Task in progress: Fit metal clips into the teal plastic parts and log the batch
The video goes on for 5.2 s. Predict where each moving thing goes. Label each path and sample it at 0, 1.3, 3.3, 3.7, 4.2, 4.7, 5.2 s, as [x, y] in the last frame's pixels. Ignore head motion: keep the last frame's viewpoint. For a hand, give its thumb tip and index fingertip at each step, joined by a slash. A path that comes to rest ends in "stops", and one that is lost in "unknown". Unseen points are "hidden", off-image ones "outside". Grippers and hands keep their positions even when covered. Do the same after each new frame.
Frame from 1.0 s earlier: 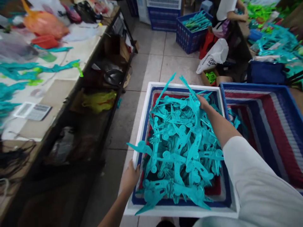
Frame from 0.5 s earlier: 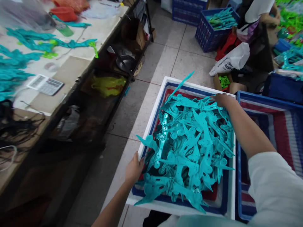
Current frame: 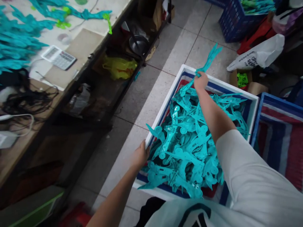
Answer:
white crate of teal plastic parts: hidden [196, 138] [190, 136] [181, 120] [157, 115] [121, 108] [106, 114]
teal plastic part: [159, 133] [151, 177] hidden hidden hidden hidden hidden
right hand: [197, 77]/[196, 73] [150, 172]/[151, 161] unknown

